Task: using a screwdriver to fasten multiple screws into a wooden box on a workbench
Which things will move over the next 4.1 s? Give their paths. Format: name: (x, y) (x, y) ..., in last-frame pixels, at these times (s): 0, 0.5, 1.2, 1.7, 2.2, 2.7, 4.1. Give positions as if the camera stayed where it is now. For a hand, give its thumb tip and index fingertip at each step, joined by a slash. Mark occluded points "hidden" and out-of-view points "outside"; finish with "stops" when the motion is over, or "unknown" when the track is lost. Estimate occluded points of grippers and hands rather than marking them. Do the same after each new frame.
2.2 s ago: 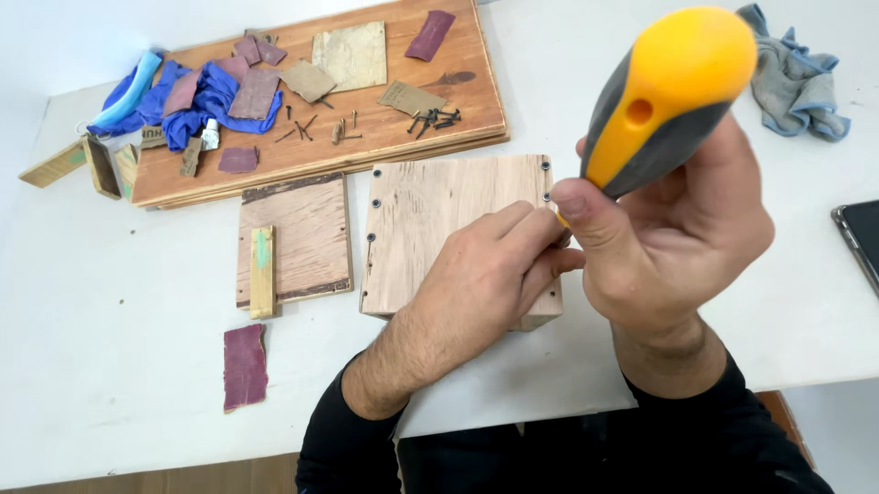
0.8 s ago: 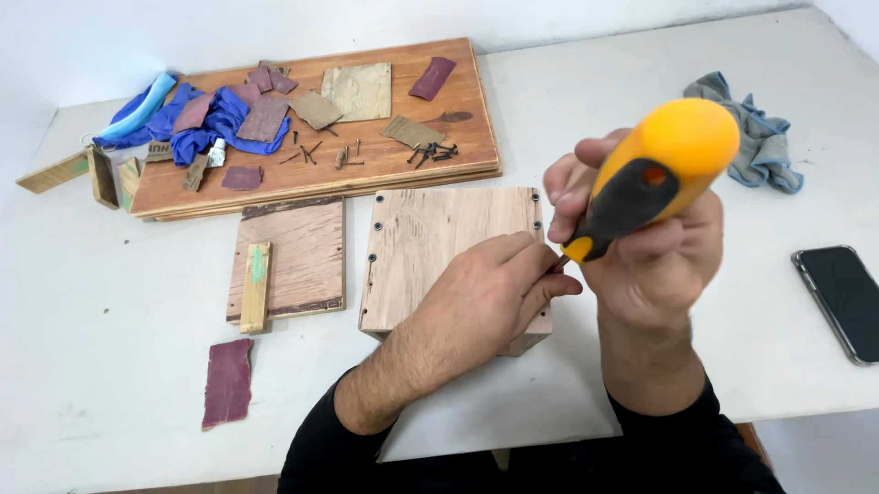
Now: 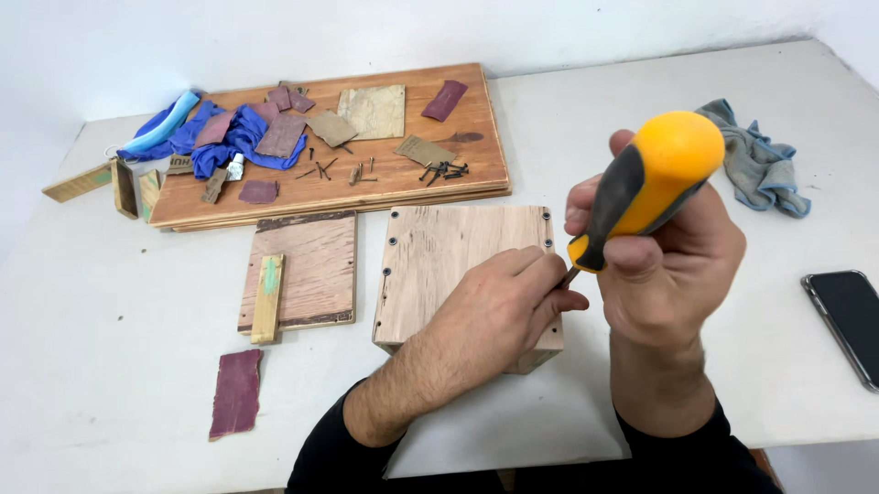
yellow and black screwdriver: (635, 195) (621, 187) (608, 172) (628, 176) (604, 164) (608, 173) (632, 157)
left hand: (582, 300)/(558, 293) (575, 290)/(563, 287) (584, 302)/(560, 274) (583, 299)/(557, 285) (570, 288)/(568, 271) (578, 290)/(557, 280) (578, 291)/(552, 287)
right hand: (616, 244)/(635, 149) (615, 254)/(616, 155) (634, 217)/(608, 192) (586, 229)/(603, 192) (615, 239)/(591, 188) (582, 231)/(581, 181) (556, 239)/(599, 178)

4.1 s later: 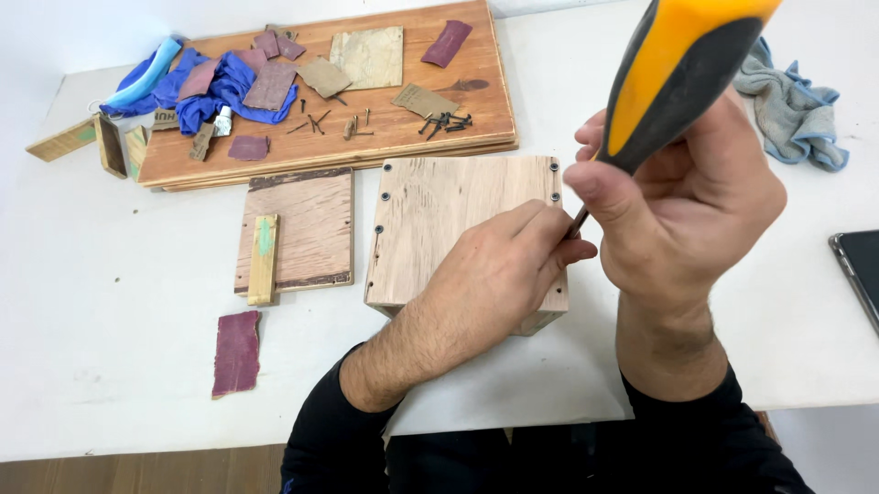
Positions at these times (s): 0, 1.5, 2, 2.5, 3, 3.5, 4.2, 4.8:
yellow and black screwdriver: (662, 85) (668, 104) (673, 98) (629, 137) (670, 84) (715, 69) (683, 73) (680, 74)
left hand: (587, 250)/(559, 245) (590, 259)/(554, 245) (579, 254)/(568, 257) (586, 260)/(555, 249) (574, 254)/(577, 247) (586, 250)/(580, 238) (574, 236)/(584, 219) (581, 244)/(578, 238)
right hand: (565, 188)/(619, 115) (593, 180)/(626, 108) (621, 226)/(632, 102) (593, 266)/(586, 164) (622, 185)/(636, 104) (621, 162)/(653, 45) (636, 163)/(640, 45) (642, 171)/(648, 22)

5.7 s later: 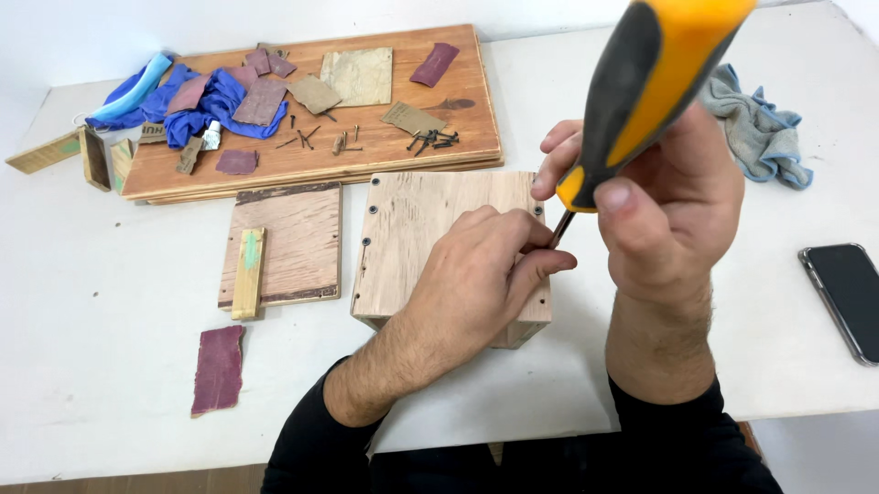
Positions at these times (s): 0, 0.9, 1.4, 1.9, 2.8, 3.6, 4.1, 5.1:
yellow and black screwdriver: (641, 99) (622, 88) (489, 133) (645, 94) (661, 101) (703, 118) (613, 113) (778, 124)
left hand: (568, 261)/(546, 247) (579, 283)/(553, 258) (548, 278)/(538, 281) (576, 286)/(525, 260) (577, 285)/(544, 248) (563, 271)/(550, 267) (576, 281)/(535, 264) (348, 116)/(353, 141)
right hand: (599, 189)/(607, 120) (599, 160)/(599, 101) (465, 266)/(525, 119) (596, 172)/(592, 119) (607, 171)/(674, 70) (600, 167)/(642, 62) (567, 183)/(586, 118) (831, 122)/(763, 99)

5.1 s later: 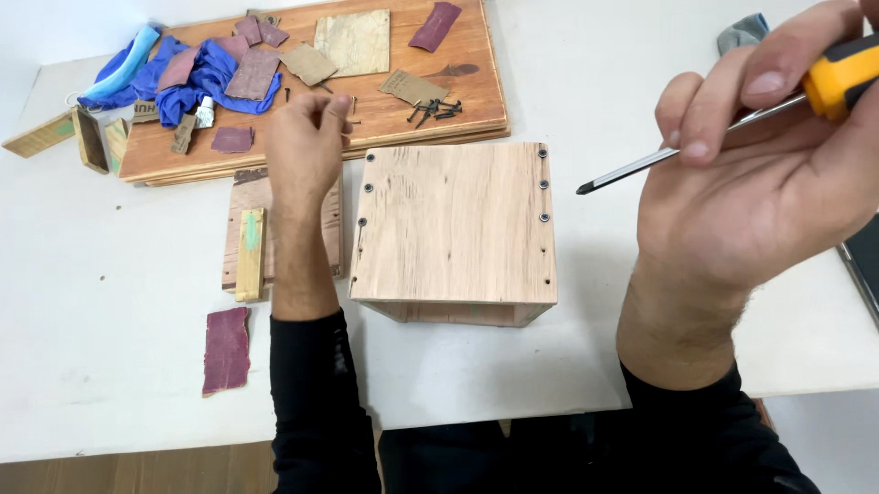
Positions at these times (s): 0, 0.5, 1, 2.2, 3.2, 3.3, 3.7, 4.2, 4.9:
yellow and black screwdriver: (824, 85) (769, 84) (636, 50) (618, 77) (657, 47) (654, 49) (568, 40) (598, 23) (593, 25)
left hand: (342, 89)/(349, 116) (383, 129)/(367, 117) (383, 108)/(379, 80) (491, 193)/(480, 166) (581, 184)/(561, 179) (578, 183)/(560, 172) (559, 178)/(531, 99) (556, 181)/(552, 160) (557, 184)/(543, 112)
right hand: outside/(807, 55) (858, 61)/(777, 2) (617, 74)/(606, 39) (540, 130)/(550, 97) (569, 130)/(583, 21) (556, 130)/(568, 30) (538, 143)/(549, 69) (553, 130)/(566, 70) (546, 139)/(563, 81)

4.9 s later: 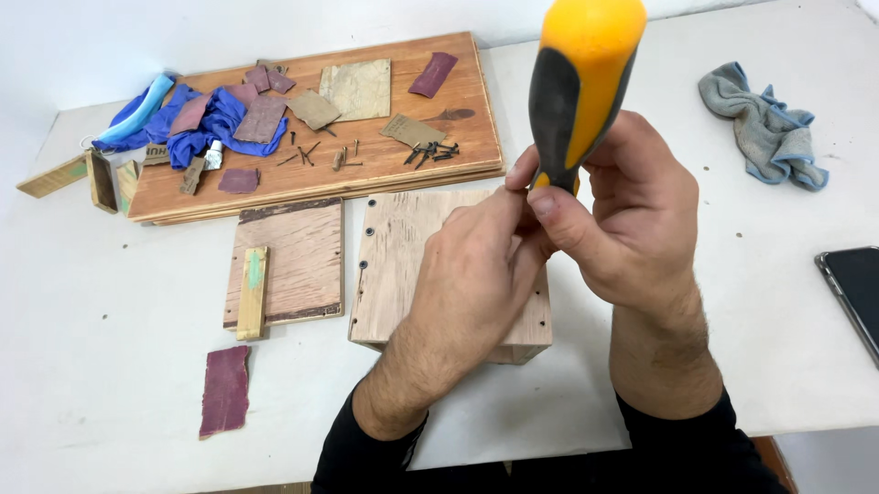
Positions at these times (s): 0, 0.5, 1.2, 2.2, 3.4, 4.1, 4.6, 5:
yellow and black screwdriver: (577, 96) (598, 85) (640, 93) (616, 123) (579, 154) (645, 186) (695, 153) (666, 127)
black screw: hidden hidden hidden hidden (548, 252) (364, 184) hidden hidden
left hand: (550, 230)/(535, 164) (555, 238)/(549, 227) (571, 244)/(541, 232) (552, 256)/(550, 233) (570, 253)/(525, 245) (363, 167)/(361, 176) (397, 161)/(400, 151) (413, 168)/(412, 150)
right hand: (537, 196)/(552, 143) (554, 182)/(568, 127) (546, 179)/(567, 101) (546, 173)/(574, 70) (552, 167)/(569, 121) (767, 157)/(728, 177) (720, 144)/(675, 121) (634, 127)/(609, 122)

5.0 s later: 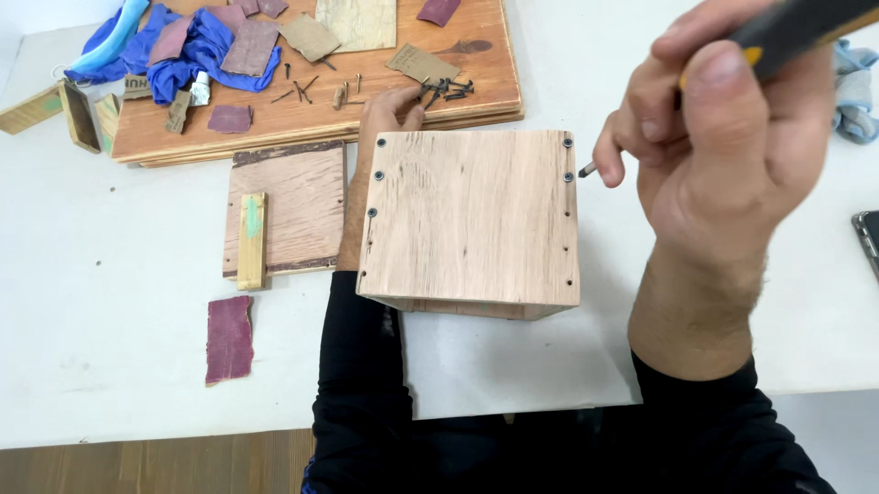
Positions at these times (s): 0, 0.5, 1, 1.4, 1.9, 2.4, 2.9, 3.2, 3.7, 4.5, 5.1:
yellow and black screwdriver: (776, 38) (723, 34) (664, 40) (705, 37) (738, 68) (789, 112) (689, 80) (653, 104) (588, 109) (559, 108) (552, 95)
wooden box: (470, 222) (470, 222) (469, 228) (471, 224) (511, 227) (521, 192) (573, 202) (580, 208) (581, 207) (567, 225) (567, 225)
left hand: (422, 108)/(420, 87) (397, 71)/(433, 68) (498, 188)/(504, 132) (443, 132)/(453, 107) (449, 79)/(477, 84) (420, 61)/(451, 85) (498, 96)/(503, 112) (526, 130)/(524, 133) (518, 153)/(523, 138) (525, 236)/(511, 240) (564, 213)/(563, 179)
right hand: (738, 36)/(690, 36) (667, 37)/(642, 56) (619, 41)/(613, 55) (657, 31)/(647, 38) (646, 95)/(680, 45) (708, 147)/(687, 112) (630, 129)/(615, 90) (578, 183)/(562, 147) (535, 208)/(516, 172) (524, 190)/(533, 115) (567, 187)/(599, 55)

